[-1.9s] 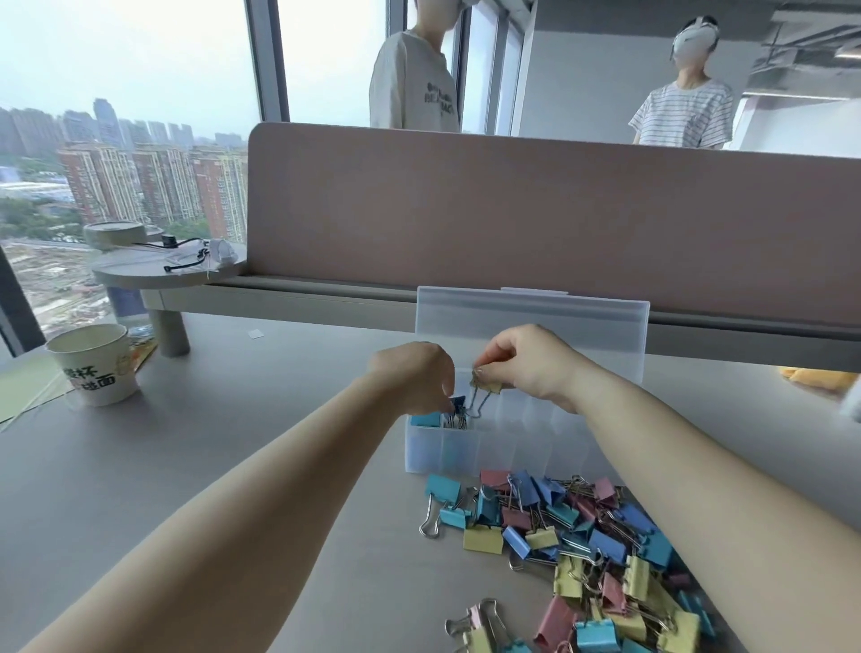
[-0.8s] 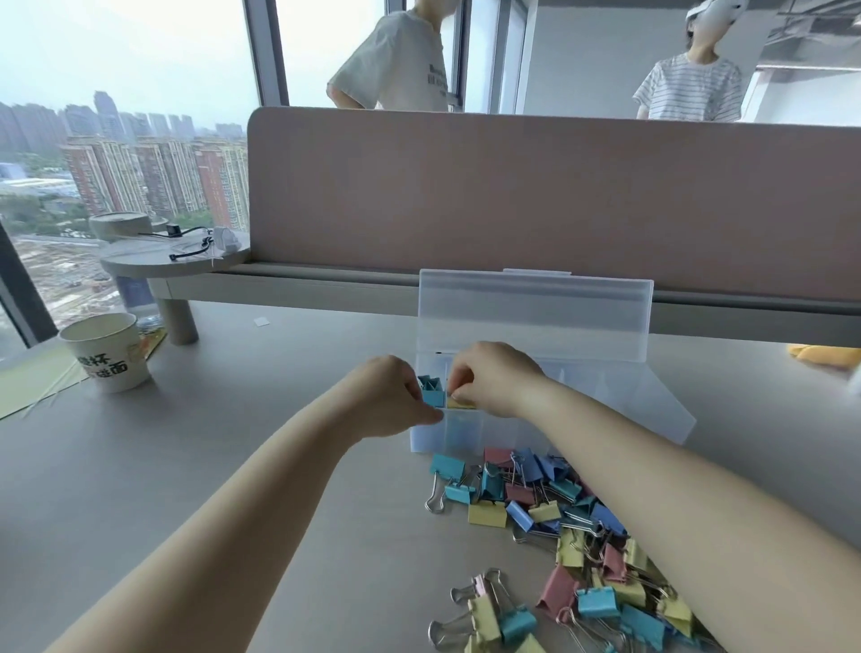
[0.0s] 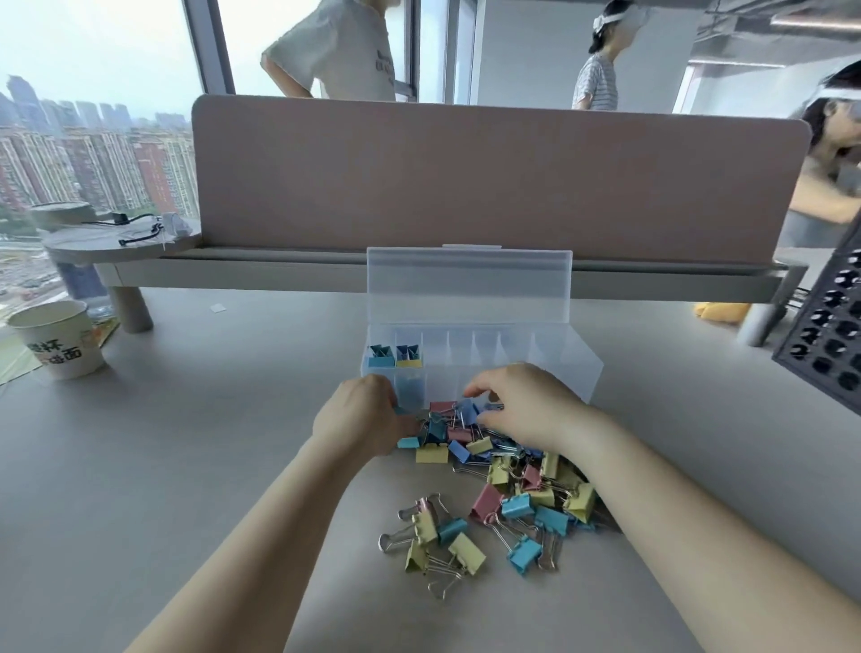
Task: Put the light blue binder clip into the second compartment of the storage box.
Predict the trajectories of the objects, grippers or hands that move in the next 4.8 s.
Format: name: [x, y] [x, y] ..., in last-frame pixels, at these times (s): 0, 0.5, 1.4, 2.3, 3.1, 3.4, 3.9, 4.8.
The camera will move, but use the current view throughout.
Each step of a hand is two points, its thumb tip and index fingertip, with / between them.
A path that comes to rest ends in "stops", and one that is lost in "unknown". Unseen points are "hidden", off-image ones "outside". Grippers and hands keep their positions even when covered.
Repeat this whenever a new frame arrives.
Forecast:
light blue binder clip: [413, 395] [423, 376] hidden hidden hidden hidden hidden hidden
light blue binder clip: [436, 428] [436, 428] [436, 428] [451, 404] [439, 371] [418, 369] [407, 374] hidden
blue binder clip: [468, 412] [472, 418] [578, 376] hidden [475, 366] [468, 359] [464, 367] hidden
blue binder clip: hidden hidden hidden [539, 395] hidden hidden [497, 367] [461, 321]
left hand: [415, 417]/[392, 408] [421, 360]/[432, 386] [437, 408]/[417, 404] [452, 414]/[449, 395] [456, 382]/[444, 376] [464, 359]/[468, 360] [450, 369]/[463, 373] [404, 337]/[409, 336]
right hand: [480, 406]/[461, 386] [472, 426]/[462, 397] [559, 350]/[559, 367] [503, 400]/[500, 381] [485, 349]/[474, 358] [471, 349]/[461, 356] [488, 370]/[468, 345] [470, 321]/[464, 313]

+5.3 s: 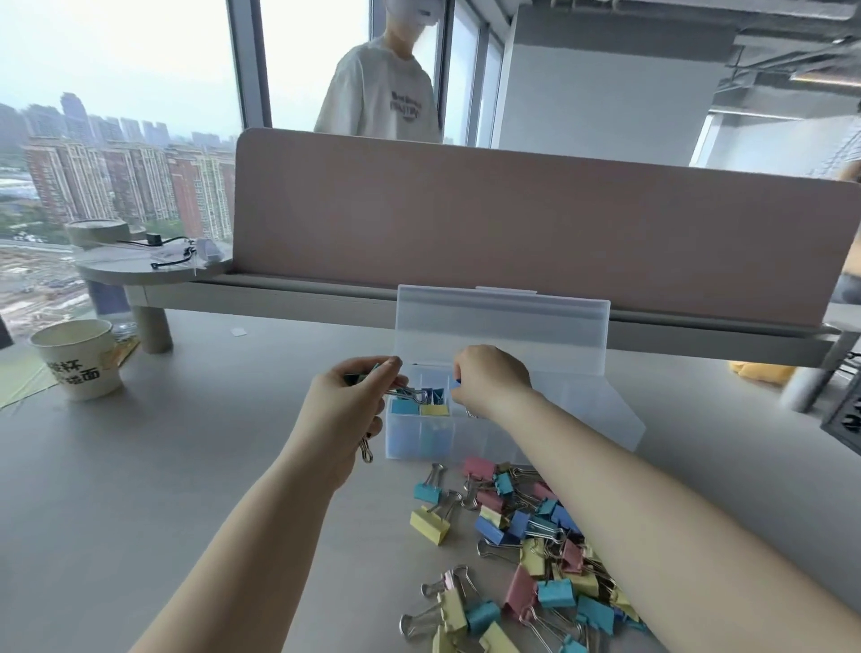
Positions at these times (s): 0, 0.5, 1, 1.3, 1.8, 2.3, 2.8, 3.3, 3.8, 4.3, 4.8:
light blue binder clip: hidden hidden [473, 479] [473, 479] [469, 474] [498, 436] [506, 400] [502, 403] hidden hidden hidden
light blue binder clip: hidden [403, 399] hidden hidden hidden hidden [475, 397] [478, 388] [470, 389] [470, 392] [502, 412]
light blue binder clip: hidden hidden hidden hidden hidden hidden hidden [555, 499] [555, 499] [549, 479] [557, 406]
blue binder clip: [456, 386] [464, 402] [464, 402] [464, 402] [464, 402] [464, 402] hidden hidden hidden hidden hidden
left hand: [396, 359]/[400, 363] [408, 363]/[420, 384] [441, 353]/[445, 368] [448, 377]/[451, 373] [454, 359]/[451, 380] [462, 395]/[456, 368] [499, 422]/[487, 379] [491, 416]/[480, 341] [485, 415]/[475, 375] [489, 416]/[477, 385] [508, 449]/[496, 407]
right hand: [478, 386]/[468, 387] [478, 382]/[468, 381] [449, 389]/[443, 380] [462, 442]/[457, 433] [450, 480]/[451, 468] [486, 428]/[475, 417] [497, 400]/[483, 378] [487, 381]/[479, 373] [506, 439]/[507, 436] [522, 499]/[512, 462] [498, 416]/[496, 392]

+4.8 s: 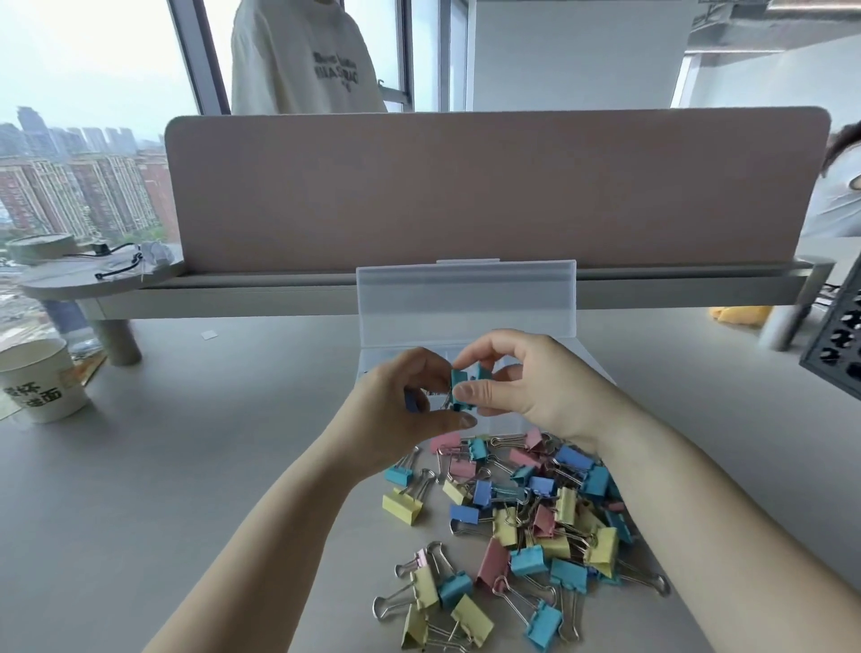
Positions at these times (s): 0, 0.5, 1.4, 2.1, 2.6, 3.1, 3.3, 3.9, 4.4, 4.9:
light blue binder clip: [478, 376] [451, 386] hidden hidden hidden hidden hidden hidden hidden hidden
blue binder clip: [412, 399] [402, 386] [348, 361] [367, 367] [380, 372] [441, 336] [433, 341] [440, 349] [438, 350] [445, 345]
left hand: [471, 422]/[458, 382] [454, 408]/[432, 352] [388, 333]/[372, 316] [387, 325]/[383, 331] [329, 298]/[393, 315] [410, 353]/[429, 351] [427, 358]/[426, 354] [416, 367]/[432, 367] [419, 370]/[425, 374] [415, 371]/[434, 372]
right hand: [453, 391]/[452, 366] [439, 368]/[444, 365] [429, 387]/[427, 392] [417, 357]/[430, 396] [388, 360]/[398, 359] [451, 348]/[450, 337] [433, 351]/[443, 343] [442, 360]/[451, 360] [444, 362]/[448, 367] [447, 351]/[457, 349]

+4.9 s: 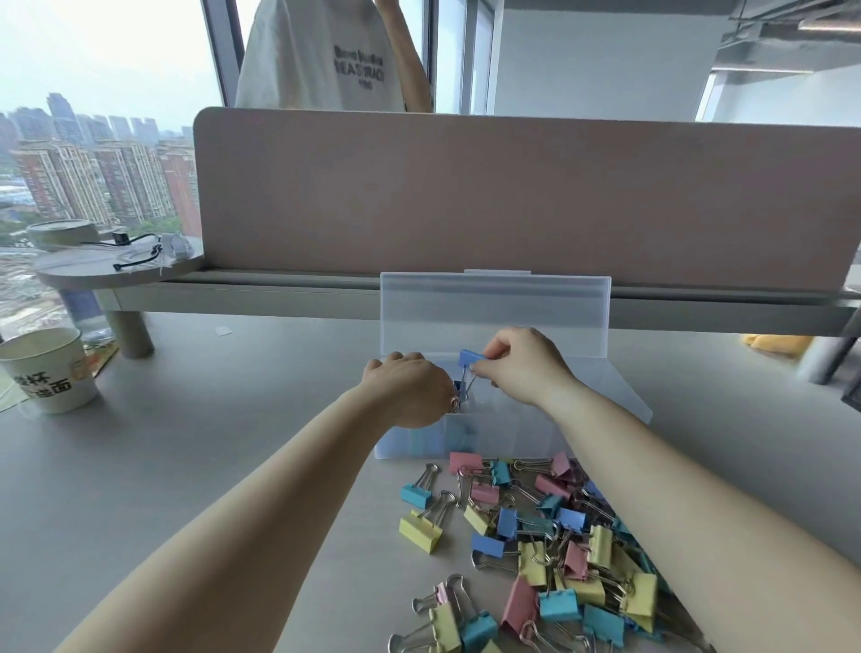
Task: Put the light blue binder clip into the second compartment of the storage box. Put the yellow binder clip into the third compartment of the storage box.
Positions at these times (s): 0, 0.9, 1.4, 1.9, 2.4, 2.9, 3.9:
blue binder clip: [471, 359] [460, 396] stops
yellow binder clip: [640, 599] [640, 599] [640, 599] [640, 599] [639, 593] [652, 521] [687, 506]
yellow binder clip: [420, 532] [420, 532] [420, 532] [420, 532] [419, 532] [444, 545] [445, 548]
left hand: [437, 384]/[456, 386] [461, 393]/[442, 394] [420, 420]/[420, 412] [422, 521]/[430, 503] [427, 562]/[424, 511] [434, 547]/[434, 527] [431, 506]/[441, 490]
right hand: [471, 365]/[482, 364] [464, 389]/[465, 385] [546, 400]/[537, 403] [632, 548]/[646, 540] [626, 641]/[640, 577] [645, 548]/[637, 514] [631, 531]/[625, 492]

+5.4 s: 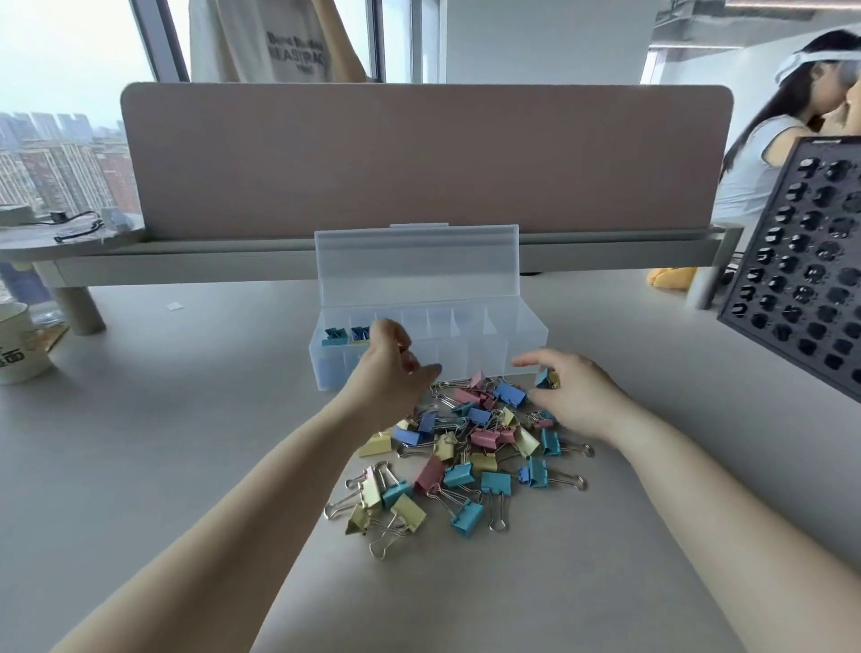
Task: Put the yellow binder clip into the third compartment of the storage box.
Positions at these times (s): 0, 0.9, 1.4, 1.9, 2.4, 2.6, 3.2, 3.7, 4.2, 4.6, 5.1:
yellow binder clip: [553, 378] [534, 395] [560, 360] [555, 358] [487, 318] [460, 322] hidden hidden hidden hidden [462, 279]
light blue binder clip: [542, 378] [523, 392] [540, 359] [536, 348] [466, 306] [438, 309] [433, 285] [428, 297] [430, 293] [431, 289] [433, 284]
pink binder clip: [408, 359] hidden hidden hidden hidden hidden hidden hidden [413, 331] stops
pink binder clip: [465, 397] [455, 380] [449, 371] [450, 365] [424, 336] hidden hidden hidden hidden hidden hidden
blue binder clip: [510, 393] [507, 402] [511, 371] [509, 360] [447, 314] [423, 314] hidden hidden hidden hidden hidden
left hand: [438, 361]/[411, 343] [477, 381]/[488, 368] [454, 382]/[478, 363] [463, 370]/[462, 351] [431, 318]/[437, 326] [409, 297]/[423, 315] [414, 294]/[414, 309] [409, 321]/[419, 328] [402, 309]/[397, 305] [388, 277]/[398, 282] [401, 300]/[407, 296]
right hand: [532, 388]/[509, 358] [527, 405]/[494, 383] [511, 371]/[511, 344] [509, 364]/[507, 333] [437, 314]/[438, 296] [412, 317]/[410, 300] [422, 300]/[421, 298] [430, 311]/[420, 315] [420, 319]/[424, 316] [414, 292]/[422, 306] [421, 286]/[424, 282]

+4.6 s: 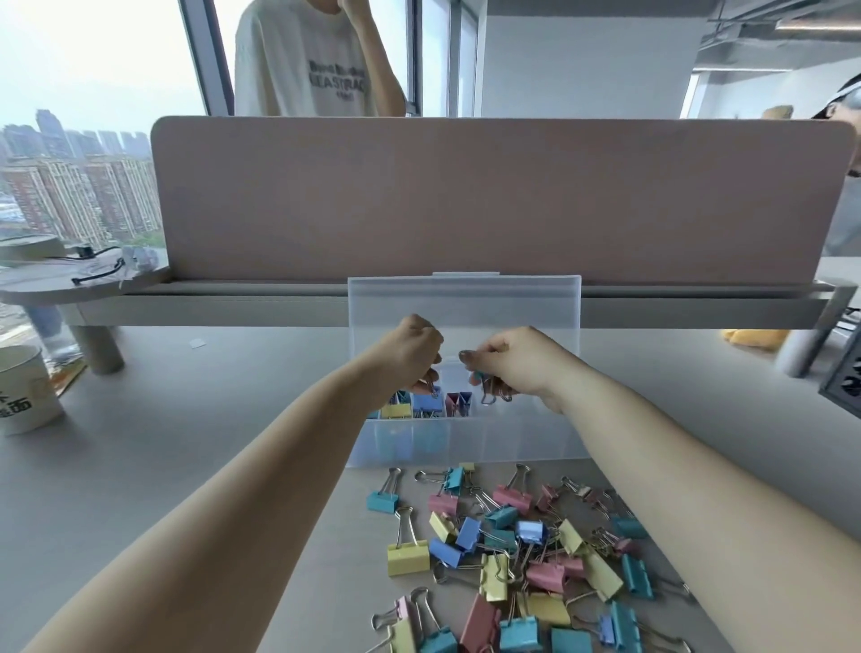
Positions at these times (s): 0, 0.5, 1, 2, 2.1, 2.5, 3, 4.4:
yellow binder clip: hidden [517, 343] [523, 349] [497, 370] [493, 371] [502, 363] [486, 380] [459, 402]
light blue binder clip: [481, 354] [484, 350] [478, 369] [471, 407] [467, 409] [476, 406] hidden hidden
left hand: [430, 337]/[441, 342] [445, 365]/[451, 359] [433, 346]/[459, 349] [448, 393]/[459, 390] [453, 405]/[464, 395] [452, 398]/[458, 392] [459, 406]/[455, 405] [429, 382]/[437, 386]
right hand: [460, 355]/[468, 371] [470, 351]/[472, 345] [478, 361]/[469, 362] [463, 396]/[460, 397] [459, 398]/[460, 397] [468, 387]/[466, 389] [467, 403]/[463, 407] [458, 394]/[454, 394]

